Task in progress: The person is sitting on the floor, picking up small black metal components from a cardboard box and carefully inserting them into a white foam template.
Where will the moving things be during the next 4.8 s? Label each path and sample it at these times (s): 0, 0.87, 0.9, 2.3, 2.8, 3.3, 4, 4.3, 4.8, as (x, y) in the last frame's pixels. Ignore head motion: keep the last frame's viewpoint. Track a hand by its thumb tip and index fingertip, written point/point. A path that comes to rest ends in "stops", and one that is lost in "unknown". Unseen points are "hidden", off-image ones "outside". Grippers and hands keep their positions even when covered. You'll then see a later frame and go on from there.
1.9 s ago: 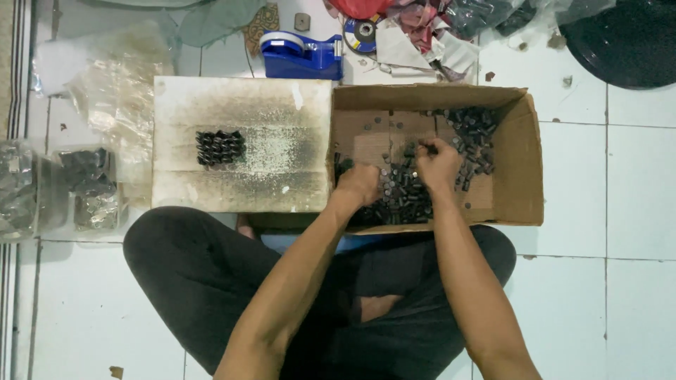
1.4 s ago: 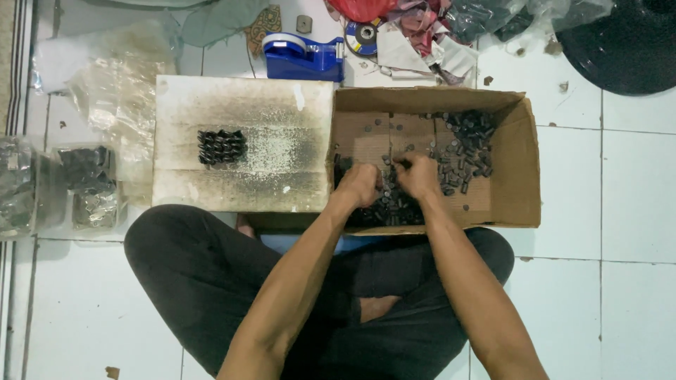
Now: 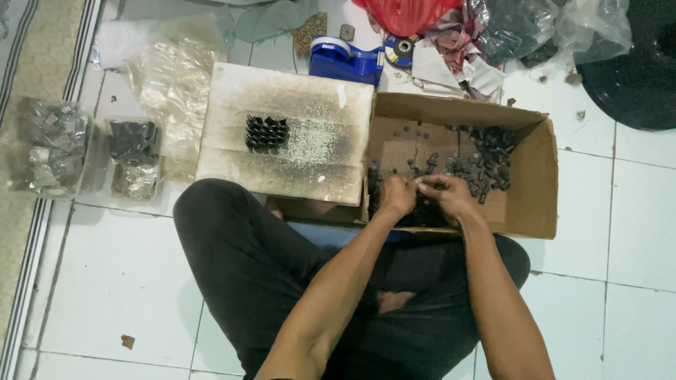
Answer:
small black metal component: (416, 183) (424, 168) (423, 167) (319, 160) (283, 153) (268, 149) (269, 149) (270, 151) hidden
left hand: (412, 181)/(409, 196) (398, 165)/(400, 162) (396, 166)/(397, 160) (312, 168)/(308, 159) (274, 165)/(267, 156) (265, 172)/(253, 158) (273, 172)/(259, 157) (276, 172)/(259, 158) (343, 179)/(350, 171)
right hand: (419, 188)/(422, 180) (428, 173)/(431, 168) (428, 172)/(430, 168) (322, 170)/(326, 155) (287, 155)/(289, 146) (271, 151)/(278, 145) (275, 154)/(277, 144) (277, 157)/(280, 145) (401, 155)/(403, 151)

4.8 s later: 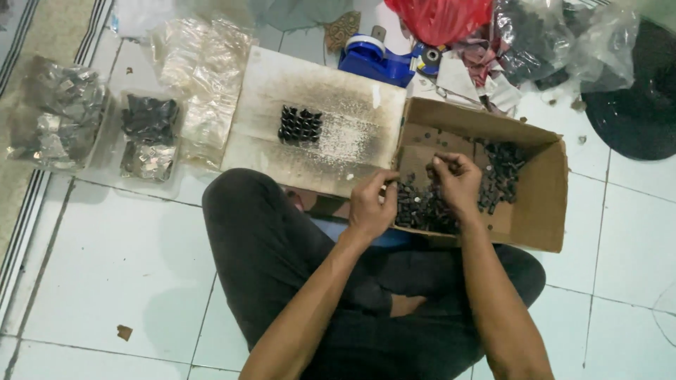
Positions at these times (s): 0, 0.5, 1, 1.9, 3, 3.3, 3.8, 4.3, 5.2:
small black metal component: hidden hidden (466, 163) (453, 173) (439, 171) (425, 172) (393, 163) (339, 147) (311, 125)
left hand: (392, 181)/(399, 174) (421, 193)/(421, 192) (429, 200)/(428, 195) (444, 195)/(453, 187) (435, 175)/(427, 166) (421, 174)/(413, 165) (389, 166)/(380, 156) (340, 152)/(329, 148) (328, 165)/(321, 152)
right hand: (435, 162)/(437, 158) (424, 194)/(431, 180) (464, 163)/(466, 161) (456, 175)/(458, 169) (444, 176)/(450, 171) (425, 179)/(431, 173) (398, 170)/(401, 158) (342, 150)/(346, 143) (318, 127)/(319, 96)

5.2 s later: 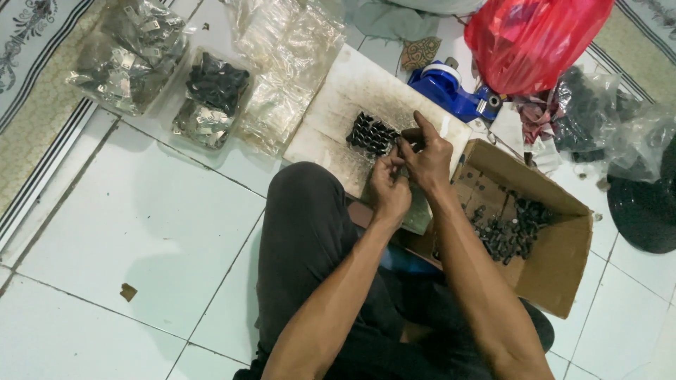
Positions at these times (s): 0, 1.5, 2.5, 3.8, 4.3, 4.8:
small black metal component: hidden hidden (484, 205) (440, 179) (435, 178) (404, 147)
left hand: (402, 183)/(402, 168) (511, 226)/(502, 226) (482, 213)/(483, 192) (438, 188)/(434, 179) (432, 186)/(431, 177) (399, 185)/(410, 172)
right hand: (402, 142)/(417, 114) (505, 224)/(505, 223) (484, 208)/(489, 206) (440, 186)/(444, 180) (428, 188)/(434, 179) (407, 153)/(411, 146)

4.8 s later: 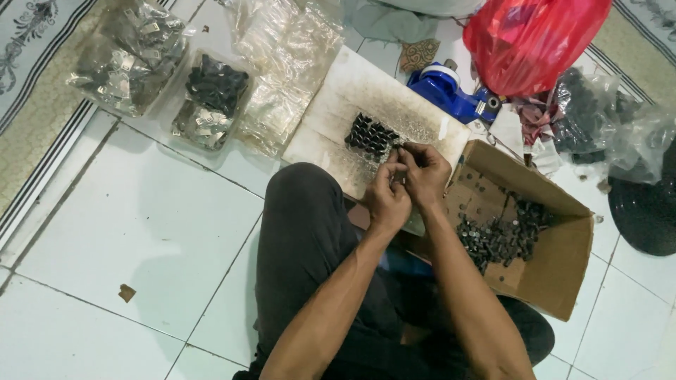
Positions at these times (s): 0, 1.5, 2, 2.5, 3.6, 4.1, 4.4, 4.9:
small black metal component: hidden hidden (494, 224) (503, 226) (463, 204) (438, 189) (434, 187) (433, 184)
left hand: (393, 184)/(404, 171) (486, 230)/(487, 229) (479, 232)/(475, 236) (496, 225)/(488, 218) (450, 210)/(444, 197) (431, 192)/(425, 183) (432, 192)/(423, 182) (428, 189)/(420, 179)
right hand: (402, 152)/(405, 146) (516, 223)/(521, 221) (495, 228)/(499, 227) (499, 226)/(503, 225) (470, 209)/(475, 205) (443, 194)/(448, 189) (439, 195)/(440, 190) (437, 192)/(438, 182)

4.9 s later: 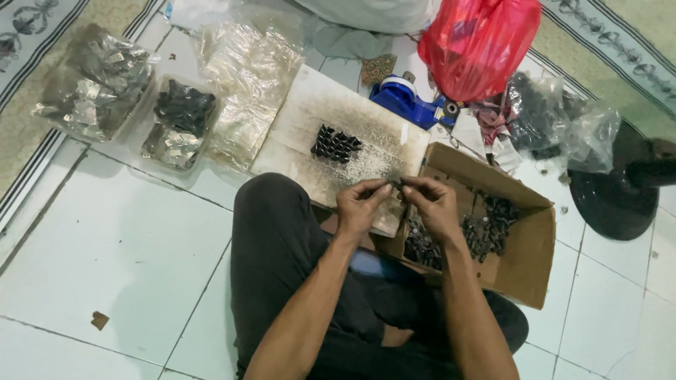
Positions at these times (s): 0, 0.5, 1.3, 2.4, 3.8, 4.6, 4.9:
small black metal component: (397, 184) (361, 166) (352, 154) (352, 157) hidden hidden hidden
left hand: (393, 188)/(385, 180) (358, 184)/(358, 174) (351, 194)/(352, 174) (355, 194)/(356, 178) (447, 235)/(443, 238) (464, 229)/(459, 233) (467, 236)/(458, 234)
right hand: (401, 190)/(401, 181) (365, 169)/(370, 164) (357, 160)/(362, 159) (356, 162)/(365, 158) (462, 229)/(462, 225) (473, 223)/(475, 217) (487, 210)/(511, 210)

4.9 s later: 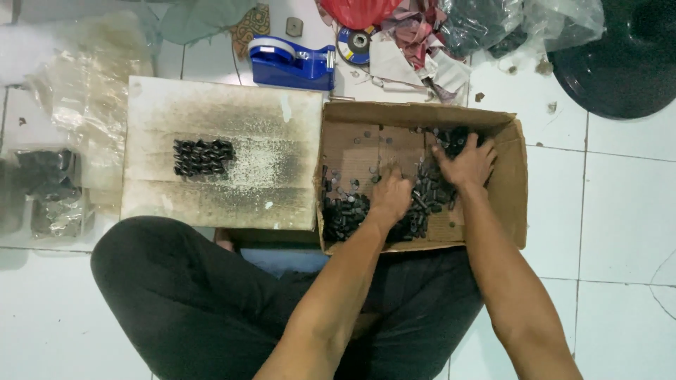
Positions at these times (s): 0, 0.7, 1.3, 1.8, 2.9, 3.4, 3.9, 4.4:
small black metal component: hidden hidden hidden hidden (314, 180) (265, 186) (256, 186) (264, 180)
left hand: (410, 191)/(402, 191) (386, 196)/(380, 195) (397, 173)/(397, 173) (389, 169)/(386, 162) (279, 181)/(281, 175) (257, 193)/(254, 184) (256, 193)/(250, 183) (261, 192)/(257, 182)
right hand: (436, 148)/(470, 137) (421, 199)/(417, 194) (420, 173)/(421, 160) (408, 196)/(411, 188) (316, 187)/(320, 176) (269, 192)/(276, 181) (258, 192)/(259, 183) (269, 191)/(267, 176)

